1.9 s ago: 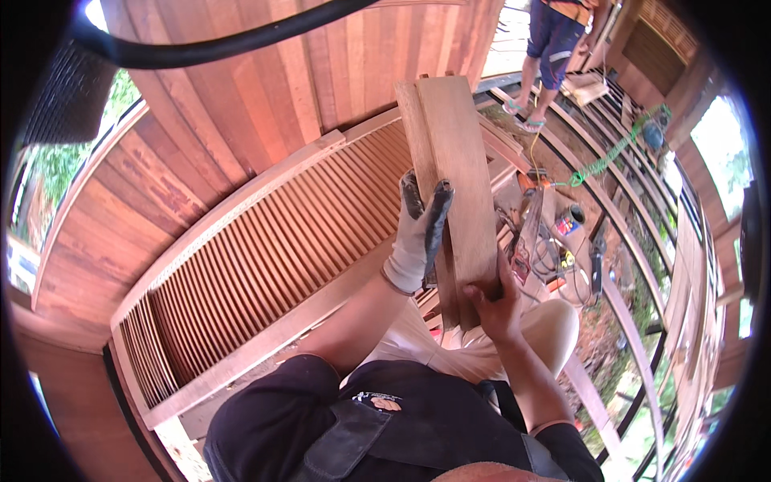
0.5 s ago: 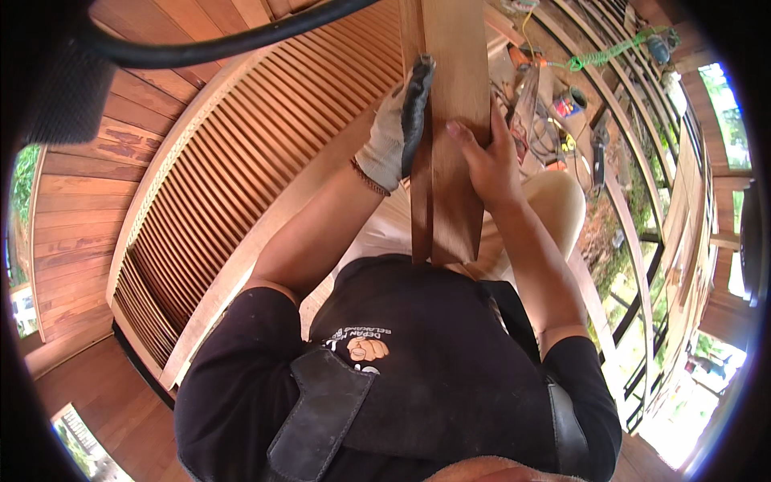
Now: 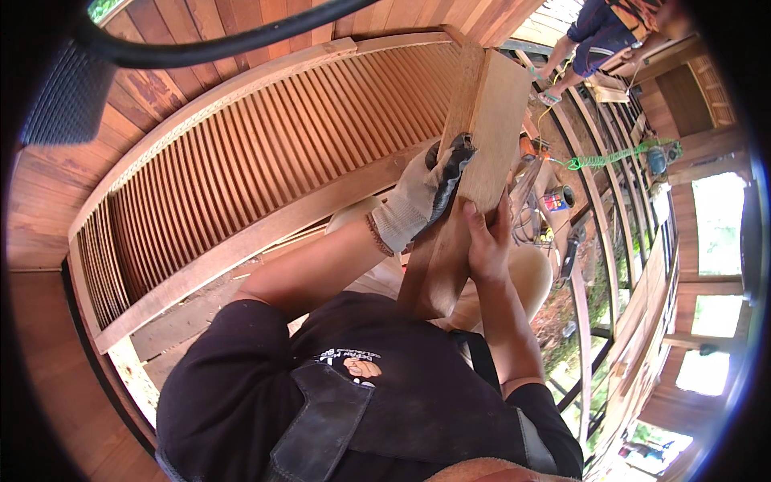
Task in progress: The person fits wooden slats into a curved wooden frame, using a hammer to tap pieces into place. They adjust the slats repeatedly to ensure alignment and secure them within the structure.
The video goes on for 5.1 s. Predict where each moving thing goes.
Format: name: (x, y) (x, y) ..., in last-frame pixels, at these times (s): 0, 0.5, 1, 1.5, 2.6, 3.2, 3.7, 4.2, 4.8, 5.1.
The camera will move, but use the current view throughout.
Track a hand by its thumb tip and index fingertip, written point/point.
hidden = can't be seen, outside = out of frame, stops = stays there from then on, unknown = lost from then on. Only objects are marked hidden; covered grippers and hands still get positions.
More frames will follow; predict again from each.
wide wooden plank: (483, 171) (453, 172) (406, 108) (383, 95) (379, 97) (378, 93) stops
thin wooden slat: (446, 163) (425, 175) (385, 118) (366, 110) (363, 111) (365, 112) (367, 111) stops
left hand: (459, 161)/(463, 144) (439, 144)/(442, 128) (388, 91)/(377, 98) (367, 78)/(352, 90) (361, 82)/(352, 92) (358, 80)/(333, 85) (357, 81)/(334, 79) stops
right hand: (466, 202)/(485, 171) (449, 178)/(464, 153) (399, 137)/(418, 95) (378, 115)/(393, 86) (373, 118)/(389, 88) (375, 116)/(390, 86) stops

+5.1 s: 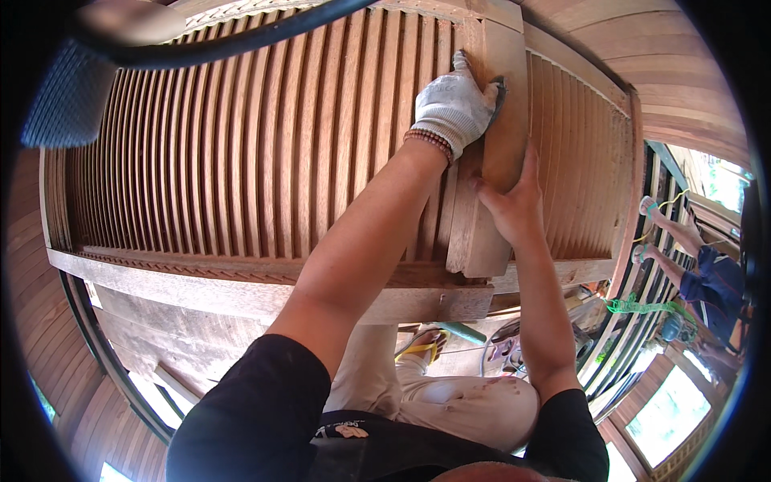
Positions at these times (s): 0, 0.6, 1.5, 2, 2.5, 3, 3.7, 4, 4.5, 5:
wide wooden plank: (504, 145) (522, 158) (585, 220) (570, 256) stops
thin wooden slat: (471, 154) (482, 151) (508, 226) (540, 362) (498, 386) (514, 393) (490, 350) (471, 336) (500, 335) (486, 335)
left hand: (491, 83)/(452, 54) (475, 74)/(467, 72) (536, 159)/(539, 144) (547, 363)/(560, 345) (520, 399)/(528, 391) (548, 407)/(554, 396) (492, 386)/(488, 384) (491, 362)/(489, 355) (449, 289)/(479, 250) (428, 294)/(453, 246)
right hand: (475, 181)/(527, 137) (495, 189)/(538, 147) (546, 247)/(580, 227) (462, 374)/(465, 371) (455, 390)/(457, 378) (464, 396)/(464, 393) (440, 385)/(447, 373) (430, 380)/(442, 370) (443, 372)/(445, 372) (438, 369)/(440, 366)

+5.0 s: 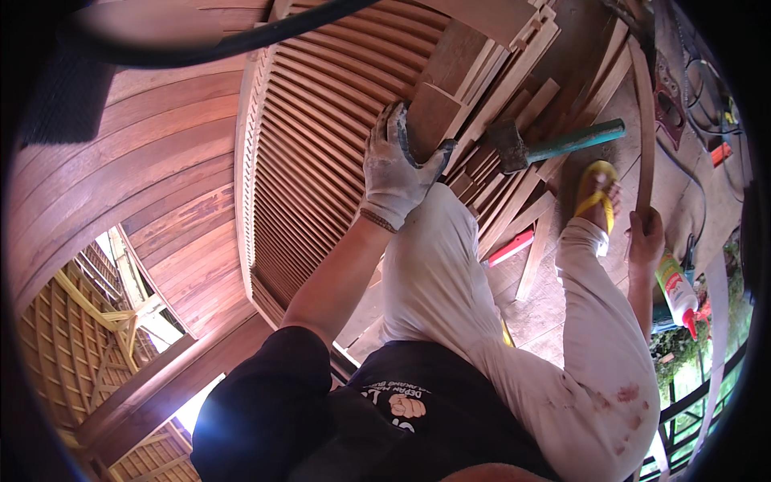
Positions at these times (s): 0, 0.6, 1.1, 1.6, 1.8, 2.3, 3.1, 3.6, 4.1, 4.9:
thin wooden slat: (646, 127) (641, 82) (547, 78) (349, 38) (341, 57) (350, 63) (342, 63) (339, 67) (362, 73) (379, 81)
left hand: (447, 149)/(402, 106) (446, 153)/(404, 108) (448, 156)/(405, 108) (301, 70)/(325, 54) (314, 60)/(322, 55) (341, 58)/(334, 62) (338, 59)/(325, 67) (336, 58)/(319, 73) (333, 57)/(310, 65) (329, 58)/(312, 69)
right hand: (636, 216)/(639, 213) (649, 187)/(644, 173) (614, 201)/(610, 186) (420, 58)/(416, 40) (379, 69)/(377, 54) (377, 79)/(372, 64) (378, 81)/(372, 66) (371, 82)/(366, 70) (421, 56)/(422, 49) (438, 88)/(448, 59)

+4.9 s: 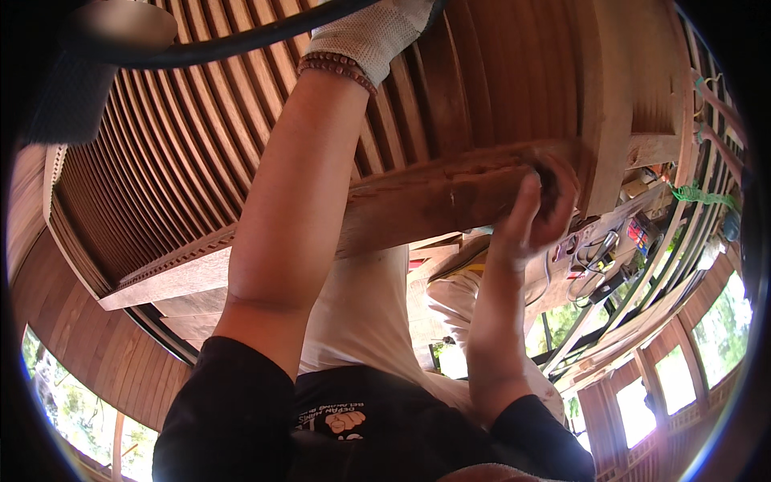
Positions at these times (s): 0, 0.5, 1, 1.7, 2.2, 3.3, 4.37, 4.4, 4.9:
wide wooden plank: (608, 84) (608, 84) (608, 84) (608, 84) (608, 84) (608, 84) (602, 69) (595, 63) outside
thin wooden slat: (441, 60) (442, 63) (449, 65) (448, 66) (449, 65) outside (420, 4) (427, 2) outside
left hand: outside outside outside outside outside (440, 0)/outside outside outside outside
right hand: (524, 182)/(550, 165) (411, 240)/(498, 197) (414, 236)/(495, 187) (413, 242)/(492, 187) (413, 240)/(492, 188) (419, 231)/(478, 181) (582, 136)/(620, 118) (574, 137)/(617, 114) (502, 79)/(561, 44)

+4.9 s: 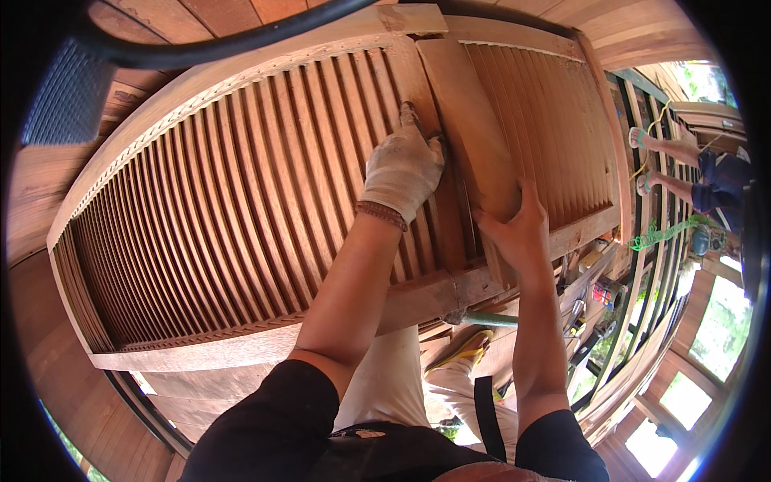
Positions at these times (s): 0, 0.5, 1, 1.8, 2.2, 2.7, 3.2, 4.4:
wide wooden plank: (479, 151) (483, 145) (476, 149) (521, 170) (522, 180) stops
thin wooden slat: (434, 145) (434, 142) (431, 142) (435, 145) (427, 140) (428, 157) (425, 144) (546, 305)
left hand: (432, 140)/(398, 106) (433, 151)/(399, 112) (431, 153)/(398, 114) (438, 146)/(398, 109) (431, 140)/(398, 110) (449, 140)/(397, 101) (437, 124)/(392, 97) (559, 299)/(557, 285)
right hand: (481, 213)/(517, 178) (487, 214)/(522, 180) (477, 216)/(515, 183) (513, 231)/(546, 199) (459, 239)/(478, 221) (476, 296)/(481, 256) (473, 283)/(469, 250) (491, 361)/(488, 350)

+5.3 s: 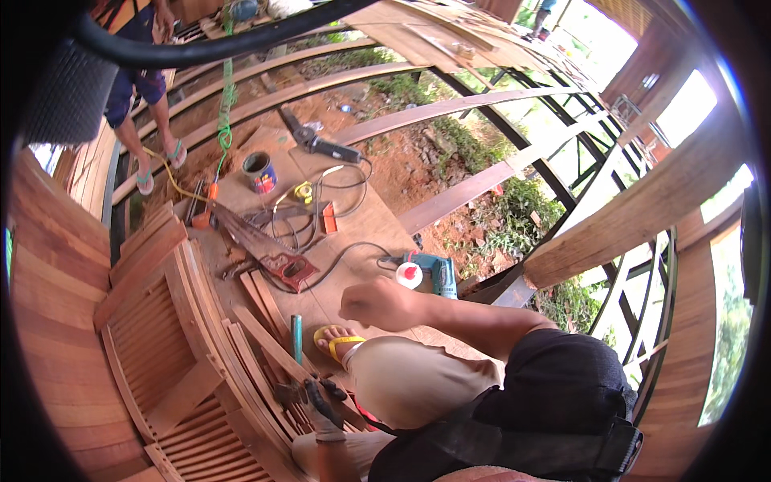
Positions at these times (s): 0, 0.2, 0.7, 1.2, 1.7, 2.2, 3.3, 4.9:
thin wooden slat: (295, 368) (319, 376) (291, 377) (229, 188) (222, 179) (240, 138) (481, 1) (390, 40)
left hand: (310, 379)/(316, 371) (320, 381)/(327, 375) (282, 394)/(282, 383) (222, 209)/(224, 203) (213, 169)/(215, 188) (237, 126)/(228, 146) outside/(476, 3) (372, 27)/(364, 29)
right hand: (347, 322)/(350, 318) (374, 372)/(367, 361) (374, 361)/(373, 340) (437, 307)/(439, 310) unknown

